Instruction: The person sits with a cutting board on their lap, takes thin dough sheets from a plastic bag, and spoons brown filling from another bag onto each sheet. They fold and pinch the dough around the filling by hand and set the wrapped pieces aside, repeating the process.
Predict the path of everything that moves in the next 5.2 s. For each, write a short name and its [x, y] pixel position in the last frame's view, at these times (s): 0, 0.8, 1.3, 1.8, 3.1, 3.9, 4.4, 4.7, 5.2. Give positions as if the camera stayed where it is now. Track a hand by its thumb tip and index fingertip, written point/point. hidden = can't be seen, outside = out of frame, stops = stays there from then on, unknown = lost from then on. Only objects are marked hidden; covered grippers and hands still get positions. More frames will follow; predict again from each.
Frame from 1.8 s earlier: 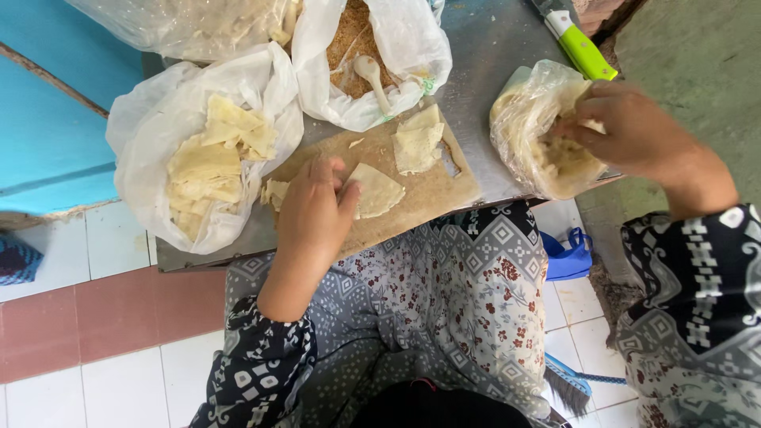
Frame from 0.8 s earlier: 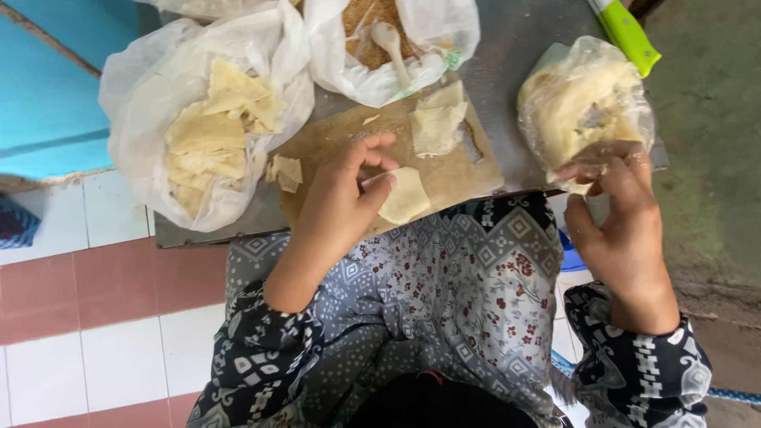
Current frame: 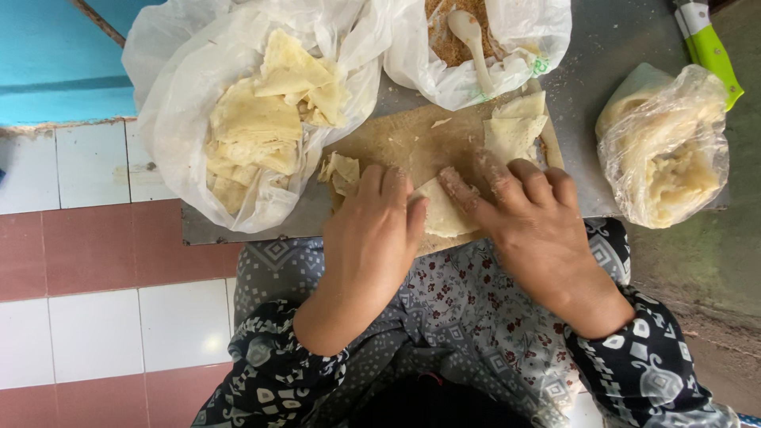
thin dough sheet: [442, 208] [447, 198] [439, 204] [442, 203] [460, 202] [451, 192] [453, 198] [450, 192] [448, 194]
white plastic spoon: [473, 46] [490, 21] [473, 32] [502, 89] hidden [483, 21] stops
left hand: [420, 201]/[399, 198] [423, 194]/[413, 170] [408, 208]/[400, 172] [408, 213]/[398, 170] [442, 214]/[441, 182] [443, 213]/[444, 188] [441, 239]/[442, 210] [446, 216]/[441, 204] [437, 220]/[429, 207]
right hand: [497, 215]/[448, 173] [523, 13]/outside outside [580, 68]/[606, 45] [547, 60]/[585, 2] [461, 209]/[492, 121] [462, 223]/[490, 179] [462, 208]/[506, 154] [460, 213]/[474, 161]

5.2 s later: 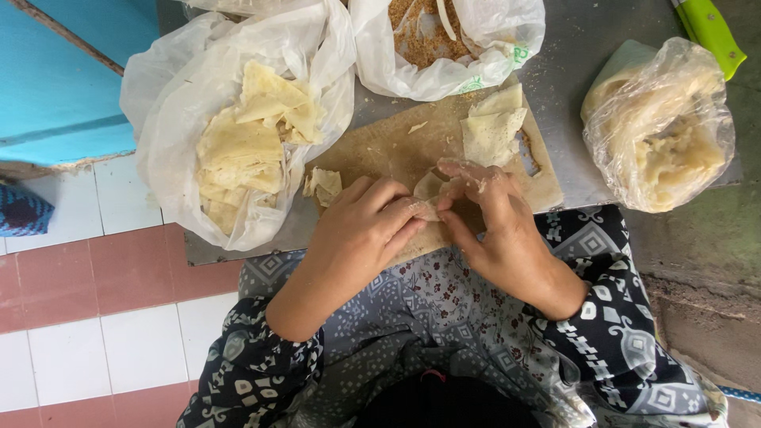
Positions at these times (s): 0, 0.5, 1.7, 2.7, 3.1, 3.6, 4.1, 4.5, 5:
thin dough sheet: hidden hidden hidden hidden [215, 61] [321, 114] [372, 145] [360, 153] [305, 152]
left hand: [421, 224]/[411, 210] [420, 206]/[413, 199] [400, 210]/[411, 186] [148, 102]/[138, 94] [231, 84]/[190, 41] [327, 118]/[321, 96] [360, 161]/[382, 150] [345, 150]/[349, 142] [310, 152]/[305, 136]
right hand: [445, 214]/[452, 161] [443, 205]/[454, 153] [434, 209]/[438, 167] outside [285, 47]/outside [360, 92]/outside [392, 148]/[408, 67] [439, 93]/[451, 48] [325, 61]/outside

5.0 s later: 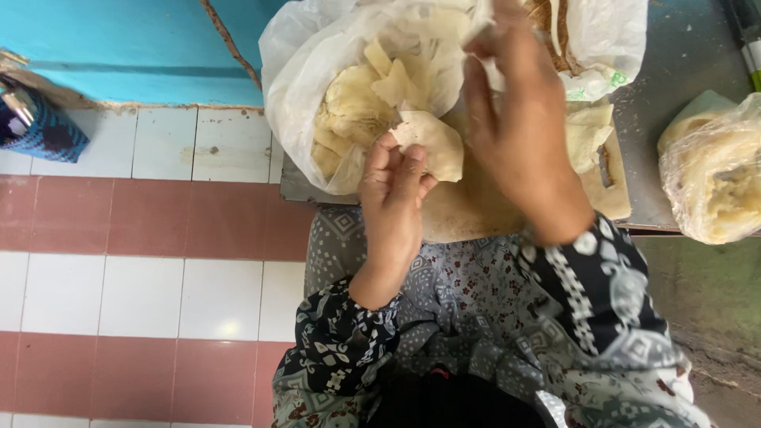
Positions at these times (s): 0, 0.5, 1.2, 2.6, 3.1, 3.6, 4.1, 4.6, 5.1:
small torn dough scrap: [419, 161] [419, 161] [420, 151] [493, 191] [507, 211] [505, 205] [493, 208] stops
thin dough sheet: [430, 145] [525, 196] [531, 191] stops
left hand: [416, 147]/[412, 133] [501, 203]/[492, 182] [409, 131]/[406, 125] [487, 209]/[492, 194] [494, 208]/[487, 197] [497, 203]/[498, 192] [467, 201]/[449, 188] [475, 191]/[467, 182] [473, 196]/[466, 191]
right hand: [468, 73]/[485, 2] [553, 188]/[601, 123] [424, 165]/[455, 87] [501, 198]/[572, 136] [526, 216]/[590, 154] [593, 214]/[629, 178] [734, 232]/[705, 220] outside/[751, 189] [754, 222]/[721, 198]

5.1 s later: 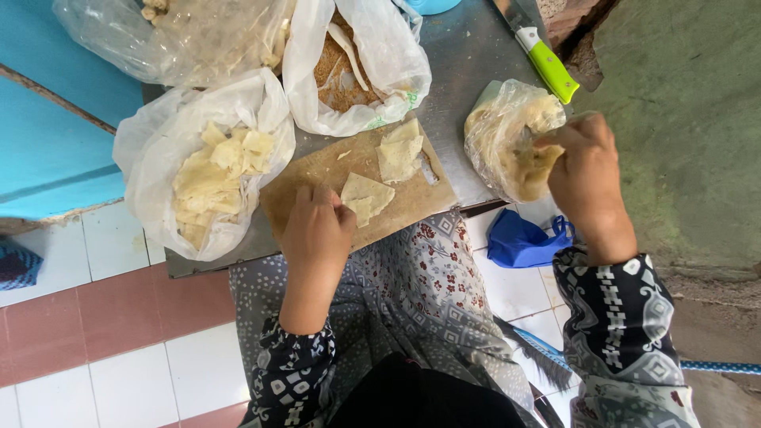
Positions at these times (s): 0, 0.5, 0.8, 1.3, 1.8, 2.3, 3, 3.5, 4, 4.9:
white plastic spoon: [347, 50] [347, 50] [347, 50] [347, 50] [347, 50] [342, 38] [346, 71] [352, 73] [397, 179] [381, 193]
small torn dough scrap: [360, 209] [357, 216] [361, 214] [363, 206] [368, 205] [375, 203] [372, 203] [368, 206] [369, 207] hidden
left hand: [341, 208]/[332, 206] [338, 215]/[329, 217] [344, 215]/[333, 215] [345, 202]/[335, 202] [350, 207]/[338, 200] [360, 209]/[346, 192] [359, 211]/[347, 201] [353, 206]/[345, 202] [358, 205]/[343, 187] [350, 199]/[336, 180]
right hand: [562, 158]/[534, 147] [544, 223]/[527, 192] [561, 217]/[538, 200] [386, 195]/[353, 171] [404, 188]/[364, 165] [355, 74]/[354, 36] [371, 62]/[367, 61] [381, 66]/[378, 66] [438, 173]/[431, 168] [412, 212]/[403, 203]

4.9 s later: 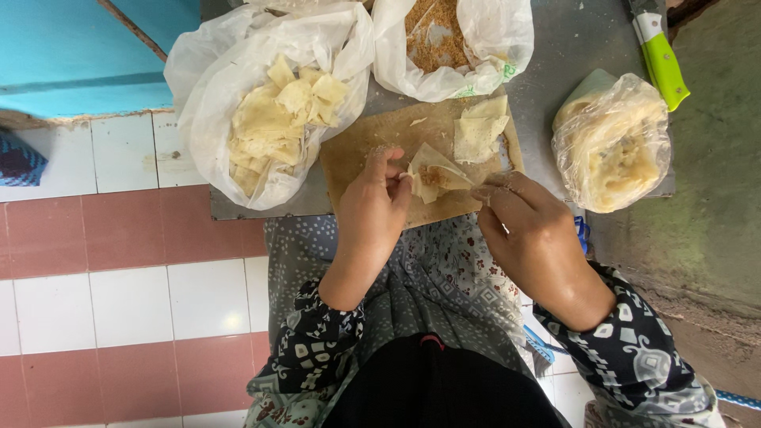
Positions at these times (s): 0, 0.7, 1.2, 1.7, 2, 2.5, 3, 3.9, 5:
white plastic spoon: [454, 181] [429, 25] stops
left hand: [410, 177]/[400, 153] [417, 181]/[416, 156] [413, 179]/[413, 165] [423, 184]/[413, 179] [424, 186]/[421, 176] [419, 193]/[423, 181] [418, 207]/[419, 181] [414, 179]/[412, 172] [416, 191]/[415, 177]
right hand: [486, 209]/[480, 198] [459, 175]/[470, 170] [465, 179]/[469, 162] [446, 188]/[461, 170] [452, 176]/[464, 159] [443, 186]/[441, 168] [438, 187]/[439, 173] [434, 197]/[434, 178] [433, 193]/[437, 177]

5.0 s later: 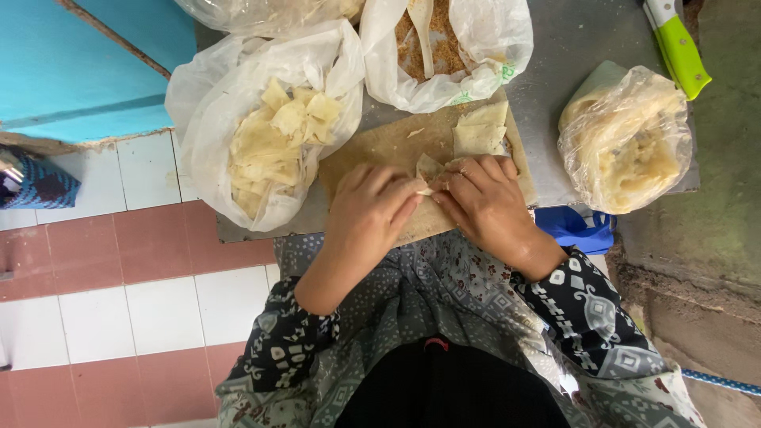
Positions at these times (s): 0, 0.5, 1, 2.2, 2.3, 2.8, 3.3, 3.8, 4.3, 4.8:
thin dough sheet: [429, 177] [429, 177] [425, 182] [431, 172] [432, 170] [435, 163] [426, 150] [383, 137] hidden hidden
left hand: [419, 199]/[417, 185] [422, 193]/[416, 183] [425, 193]/[423, 160] [422, 180]/[412, 171] [416, 176]/[411, 165] [421, 172]/[422, 137] [276, 143]/[208, 112] [215, 172]/[135, 155] [227, 173]/[211, 164] [247, 153]/[239, 135]
right hand: [438, 199]/[441, 183] [437, 201]/[435, 186] [438, 186]/[444, 170] [434, 185]/[439, 164] [431, 185]/[437, 164] [443, 177]/[438, 144] [444, 150]/[444, 88] [402, 127]/[370, 84] outside/[239, 1] [285, 83]/[284, 70]

